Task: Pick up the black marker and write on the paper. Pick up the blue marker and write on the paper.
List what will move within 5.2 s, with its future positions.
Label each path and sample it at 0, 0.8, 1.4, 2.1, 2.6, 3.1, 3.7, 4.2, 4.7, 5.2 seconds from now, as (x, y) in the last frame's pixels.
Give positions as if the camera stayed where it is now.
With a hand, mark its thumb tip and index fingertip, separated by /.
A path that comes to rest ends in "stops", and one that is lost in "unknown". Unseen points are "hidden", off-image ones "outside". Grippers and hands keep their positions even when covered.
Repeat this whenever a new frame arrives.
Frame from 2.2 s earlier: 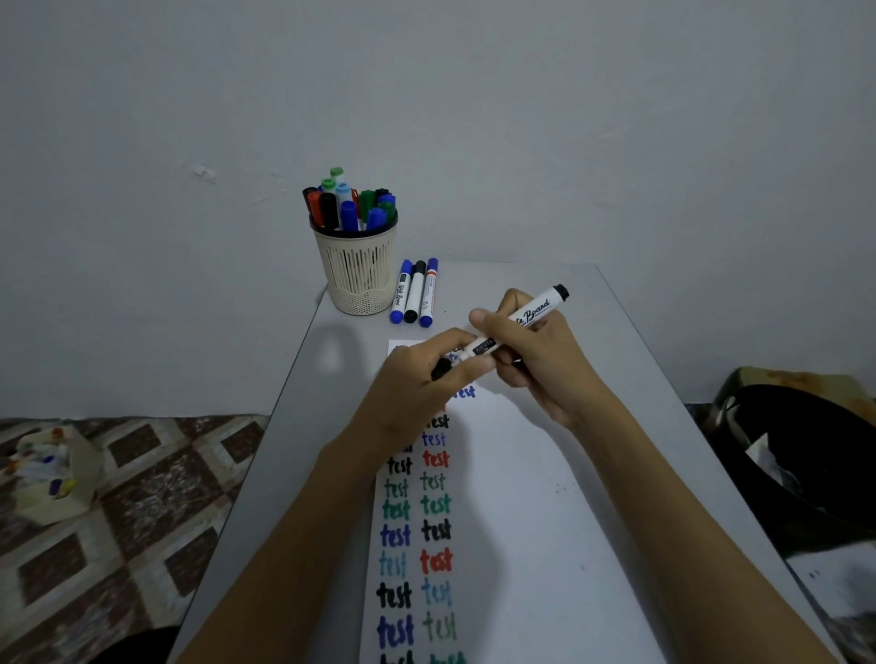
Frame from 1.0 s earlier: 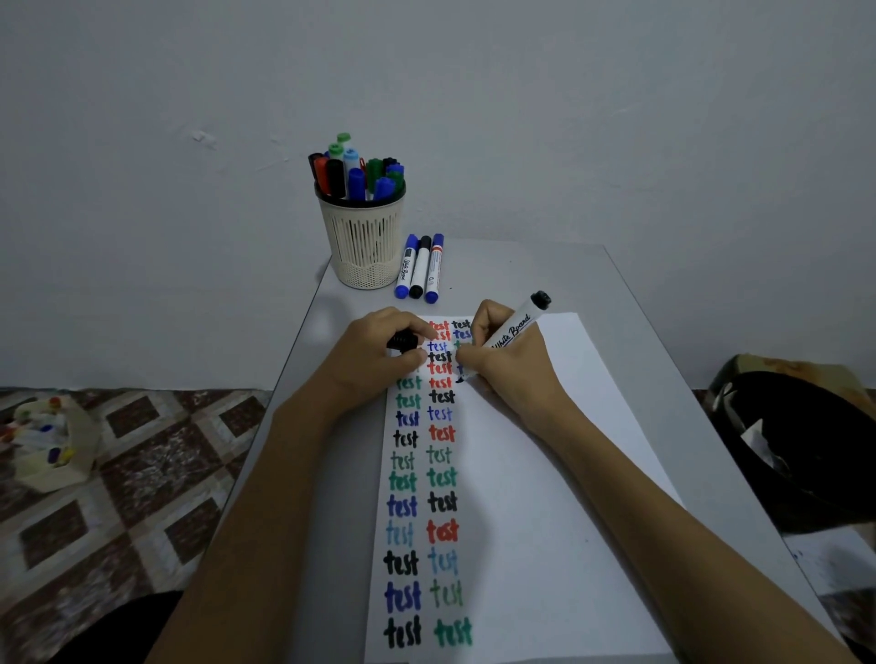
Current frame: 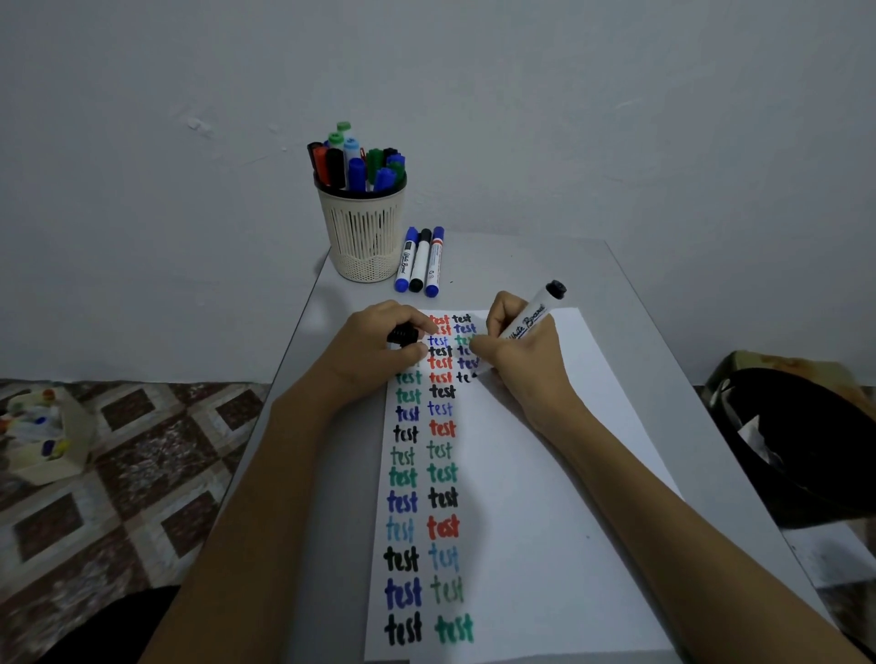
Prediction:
black whiteboard marker: (520, 326) (522, 326) (535, 304) (492, 310) (474, 325) (468, 318) (488, 256) (376, 124) hidden hidden
left hand: (424, 343)/(433, 325) (426, 351)/(437, 328) (436, 339)/(431, 299) (444, 330)/(441, 295) (429, 327)/(432, 307) (434, 320)/(437, 287) (416, 326)/(413, 299) (412, 322)/(412, 321) (408, 323)/(414, 322) (426, 337)/(415, 317)
right hand: (469, 343)/(497, 341) (478, 338)/(500, 337) (501, 288)/(512, 292) (489, 286)/(484, 296) (477, 327)/(473, 322) (479, 316)/(469, 320) (476, 263)/(481, 219) (376, 132)/(373, 54) (442, 257)/(424, 241) (422, 299)/(431, 273)

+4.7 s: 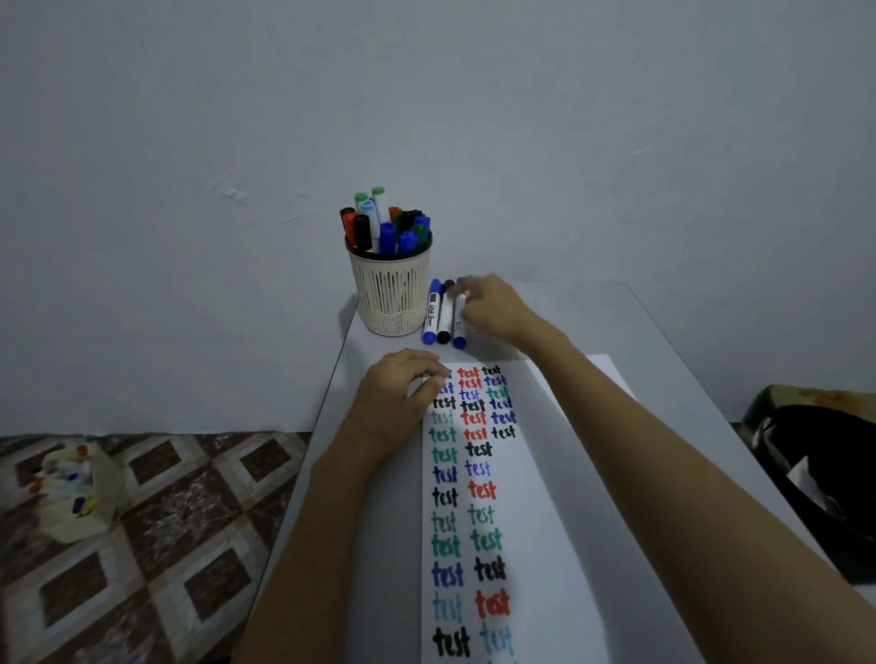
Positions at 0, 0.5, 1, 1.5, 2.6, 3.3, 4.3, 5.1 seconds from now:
blue marker with red band: (460, 315) (468, 314) (543, 297) (515, 343) (529, 343) (569, 337) (559, 379) (561, 375)
left hand: (440, 378)/(443, 374) (457, 391)/(445, 370) (467, 396)/(443, 355) (485, 362)/(490, 371) (499, 360)/(515, 357) (440, 384)/(469, 343) (457, 399)/(459, 372) (457, 398)/(460, 371)
right hand: (468, 308)/(449, 293) (451, 351)/(457, 324) (599, 262)/(577, 276) (488, 347)/(497, 342) (498, 349)/(521, 350) (537, 327)/(540, 329) (494, 400)/(522, 399) (499, 401)/(521, 398)

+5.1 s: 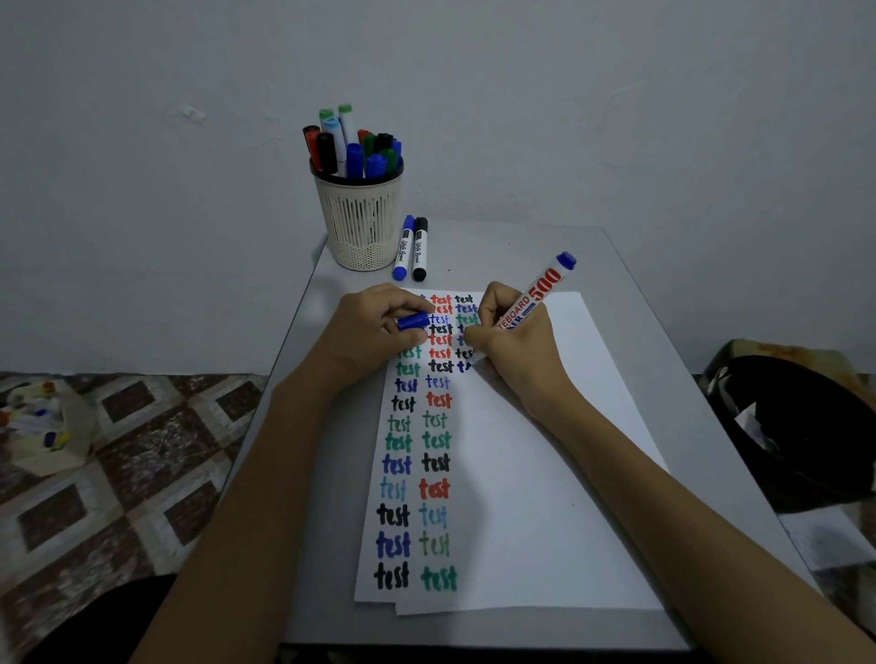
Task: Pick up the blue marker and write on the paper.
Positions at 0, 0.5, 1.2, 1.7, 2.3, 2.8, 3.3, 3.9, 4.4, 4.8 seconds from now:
blue marker with red band: (524, 307) (529, 306) (531, 304) (551, 285) (520, 289) (508, 288) (461, 295) (444, 93) (347, 111) (358, 115)
left hand: (424, 332)/(428, 306) (424, 332)/(428, 306) (426, 332)/(433, 306) (438, 320)/(437, 296) (442, 307)/(446, 286) (447, 292)/(447, 264) (403, 275)/(406, 253) (403, 307)/(404, 292) stops
right hand: (465, 335)/(486, 330) (468, 332)/(491, 329) (474, 327)/(498, 326) (508, 277)/(515, 268) (497, 286)/(520, 283) (498, 277)/(527, 287) (503, 262)/(469, 298) (439, 115)/(475, 2) (353, 116)/(336, 35) (365, 97)/(352, 54)

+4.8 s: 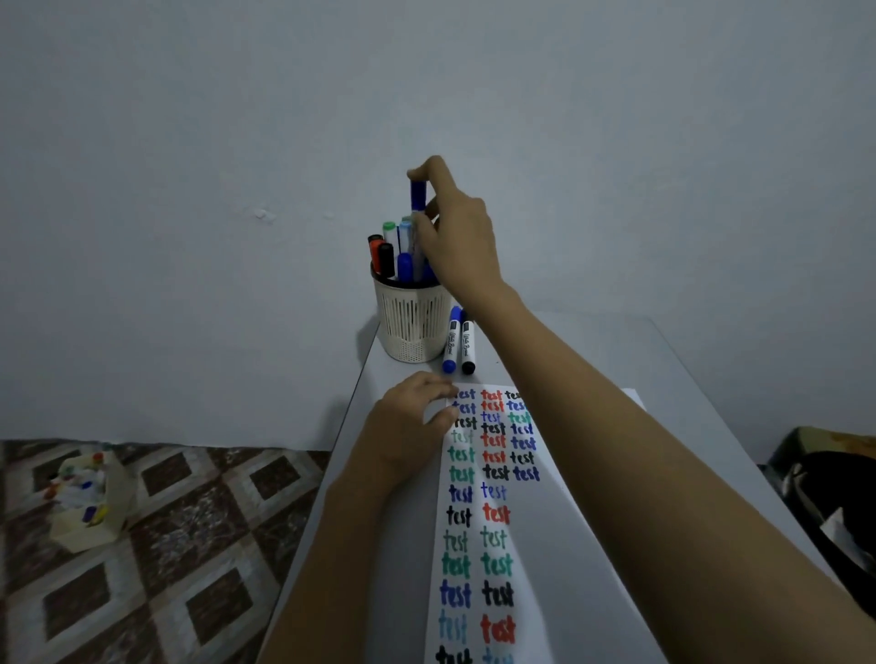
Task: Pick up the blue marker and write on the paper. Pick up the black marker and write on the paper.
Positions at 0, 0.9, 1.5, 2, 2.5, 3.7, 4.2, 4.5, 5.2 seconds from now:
black whiteboard marker: (468, 344) (468, 344) (470, 340) (529, 349) (571, 393) (588, 446) (577, 449) (580, 447) (585, 447)
left hand: (457, 405)/(453, 388) (458, 400)/(455, 385) (454, 400)/(455, 381) (502, 391)/(472, 329) (540, 411)/(545, 432) (478, 432)/(485, 426) stops
right hand: (426, 213)/(417, 179) (414, 218)/(413, 170) (449, 361)/(465, 338) (556, 337)/(543, 343) (519, 385)/(535, 398) (525, 455)/(559, 451) (512, 457)/(549, 455) (518, 454)/(551, 451) (524, 456)/(557, 453)

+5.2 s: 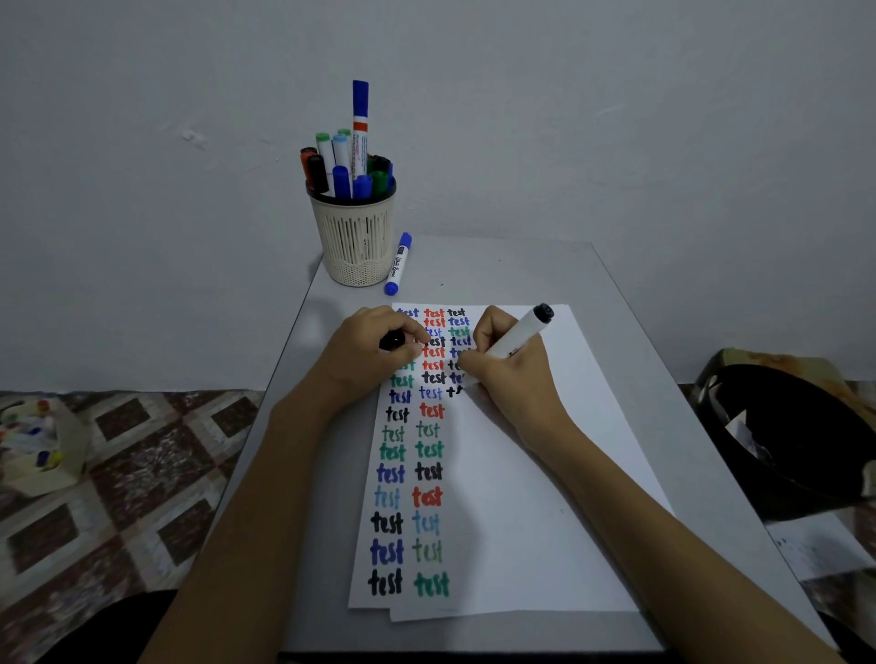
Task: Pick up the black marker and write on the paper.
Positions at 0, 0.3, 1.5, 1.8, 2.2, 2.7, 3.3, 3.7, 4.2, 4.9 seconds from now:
black whiteboard marker: (506, 344) (511, 343) (521, 338) (532, 322) (517, 310) (468, 320) (464, 333) (459, 329) (450, 244) (345, 128)
left hand: (416, 346)/(427, 340) (418, 345)/(427, 339) (411, 358)/(427, 341) (409, 341)/(420, 316) (424, 324)/(428, 296) (426, 323)/(433, 300) (435, 334)/(441, 308) (431, 330)/(438, 301) (390, 317)/(363, 286) (387, 316)/(367, 280)
right hand: (458, 361)/(487, 356) (462, 362)/(492, 356) (472, 357)/(497, 351) (492, 306)/(512, 304) (526, 308)/(538, 310) (474, 330)/(473, 315) (461, 336)/(461, 338) (453, 335)/(458, 320) (433, 254)/(457, 187) (342, 132)/(340, 62)

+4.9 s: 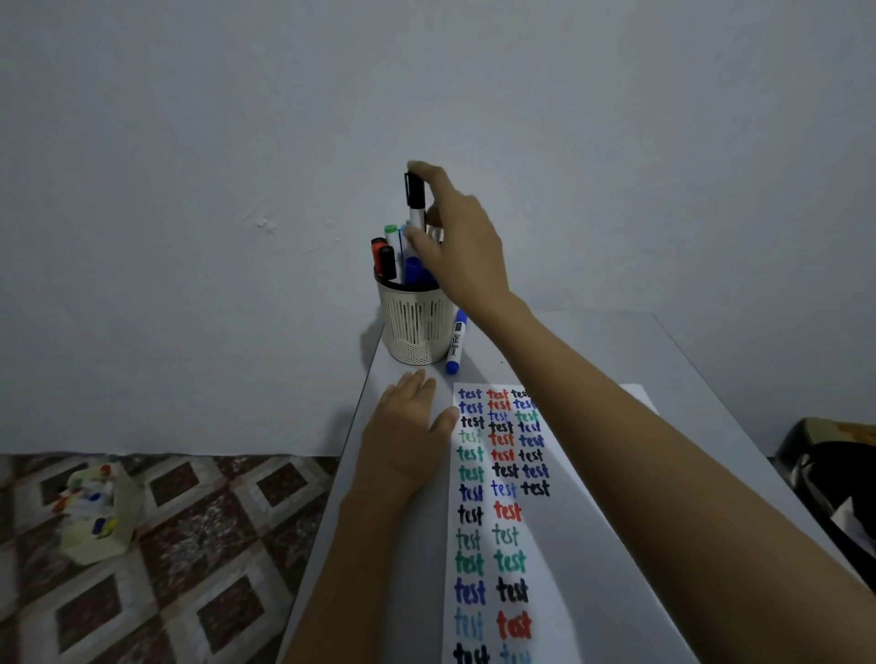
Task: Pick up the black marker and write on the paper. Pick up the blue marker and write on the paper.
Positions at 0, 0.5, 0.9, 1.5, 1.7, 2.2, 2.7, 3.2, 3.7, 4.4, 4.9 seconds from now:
black whiteboard marker: (418, 223) (422, 229) (437, 229) stops
blue whiteboard marker: (456, 342) (456, 342) (456, 341) (522, 327) (524, 364) (577, 395) (598, 392) (608, 443) (591, 457) stops
left hand: (451, 399)/(429, 360) (454, 400)/(430, 362) (451, 398)/(429, 360) (455, 391)/(433, 354) (505, 394)/(484, 336) (548, 406)/(569, 415) (556, 413)/(555, 424) (495, 445)/(499, 426) stops
right hand: (413, 225)/(414, 165) (425, 231)/(430, 161) (447, 348)/(452, 326) (545, 303)/(535, 312) (564, 321)/(544, 337) (539, 383)/(576, 399) (556, 372)/(599, 388) (534, 450)/(575, 454) (523, 468)/(559, 468) (530, 478)/(561, 472) (529, 474)/(562, 470)

